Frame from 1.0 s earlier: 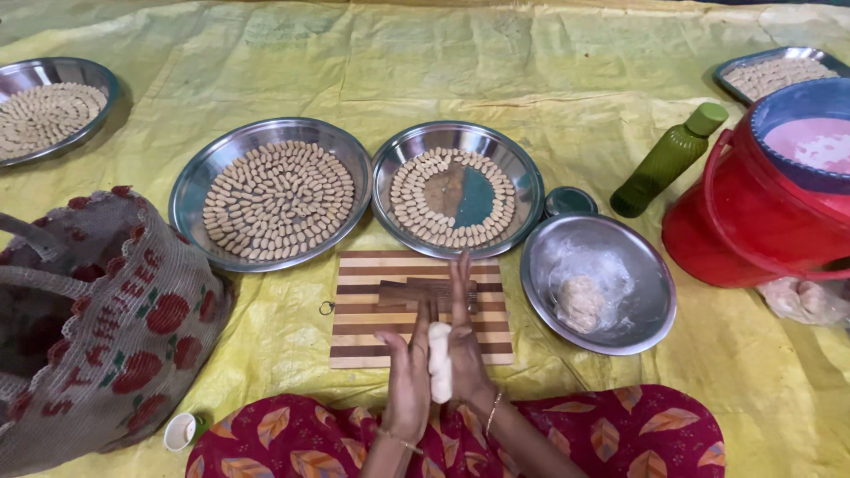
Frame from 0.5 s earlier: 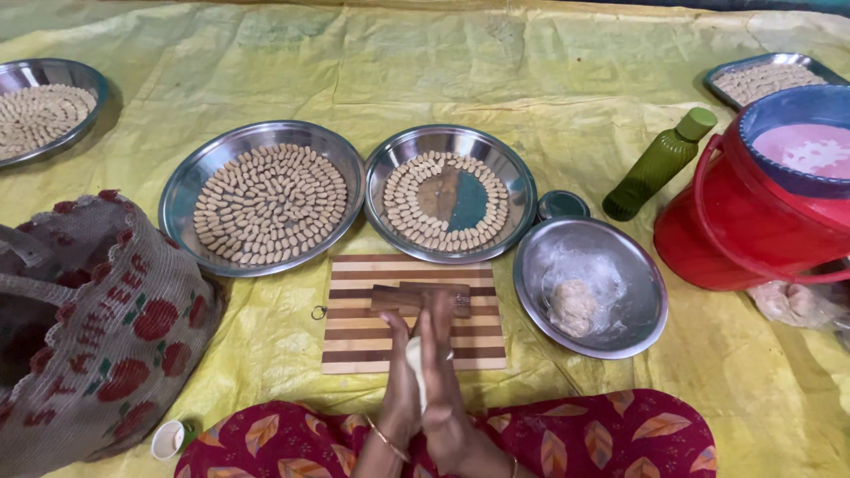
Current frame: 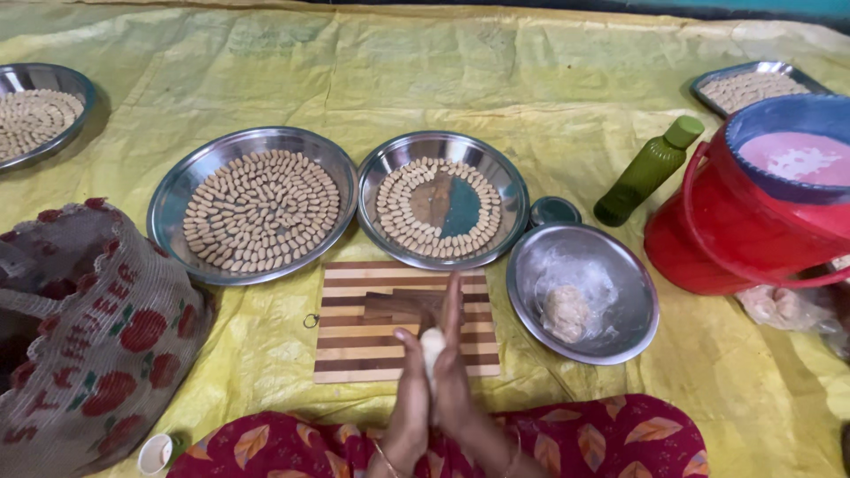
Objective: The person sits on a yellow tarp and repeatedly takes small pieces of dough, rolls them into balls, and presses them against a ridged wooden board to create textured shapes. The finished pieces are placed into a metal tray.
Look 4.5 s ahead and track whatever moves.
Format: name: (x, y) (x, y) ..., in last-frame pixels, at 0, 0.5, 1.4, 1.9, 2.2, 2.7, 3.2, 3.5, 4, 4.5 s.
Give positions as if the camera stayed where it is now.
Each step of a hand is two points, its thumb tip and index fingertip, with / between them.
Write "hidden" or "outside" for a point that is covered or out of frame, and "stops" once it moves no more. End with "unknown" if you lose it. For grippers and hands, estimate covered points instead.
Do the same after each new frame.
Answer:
dough log: (432, 358) (417, 374) (384, 366) (336, 327) (345, 324) (342, 335) stops
small dough piece: hidden hidden hidden (450, 306) (443, 317) (394, 356) hidden hidden hidden hidden
left hand: (397, 338)/(438, 331) (399, 321)/(432, 332) (408, 344)/(408, 337) (345, 315)/(345, 312) (350, 313)/(330, 306) (402, 316)/(404, 288) (384, 347)/(410, 295) (379, 341)/(411, 298) (354, 326)/(369, 294) (401, 336)/(388, 292)
right hand: (450, 369)/(448, 282) (408, 342)/(397, 316) (433, 340)/(417, 336) (454, 314)/(454, 300) (442, 316)/(439, 312) (403, 343)/(396, 335) (423, 344)/(432, 292) (437, 373)/(423, 289) (416, 343)/(413, 335) (453, 298)/(443, 304)

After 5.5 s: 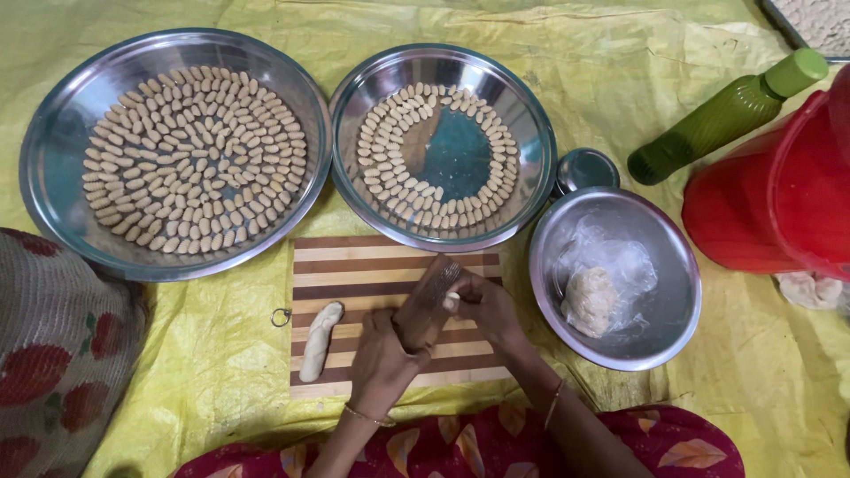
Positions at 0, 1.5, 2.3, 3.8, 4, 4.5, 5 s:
small dough piece: (453, 297) (447, 314) (455, 295) (483, 259) (485, 256) (482, 260) (469, 206)
ridged dark wooden board: (425, 308) (439, 333) stops
left hand: (425, 354)/(394, 317) (454, 381)/(446, 370) (450, 380)/(425, 363) (428, 363)/(410, 351) (415, 352)/(399, 346) (409, 336)/(398, 329) (386, 314)/(381, 304)
right hand: (449, 299)/(449, 295) (441, 322)/(453, 300) (459, 282)/(463, 274) (487, 258)/(482, 254) (491, 255)/(486, 249) (493, 253)/(481, 250) (482, 204)/(473, 199)

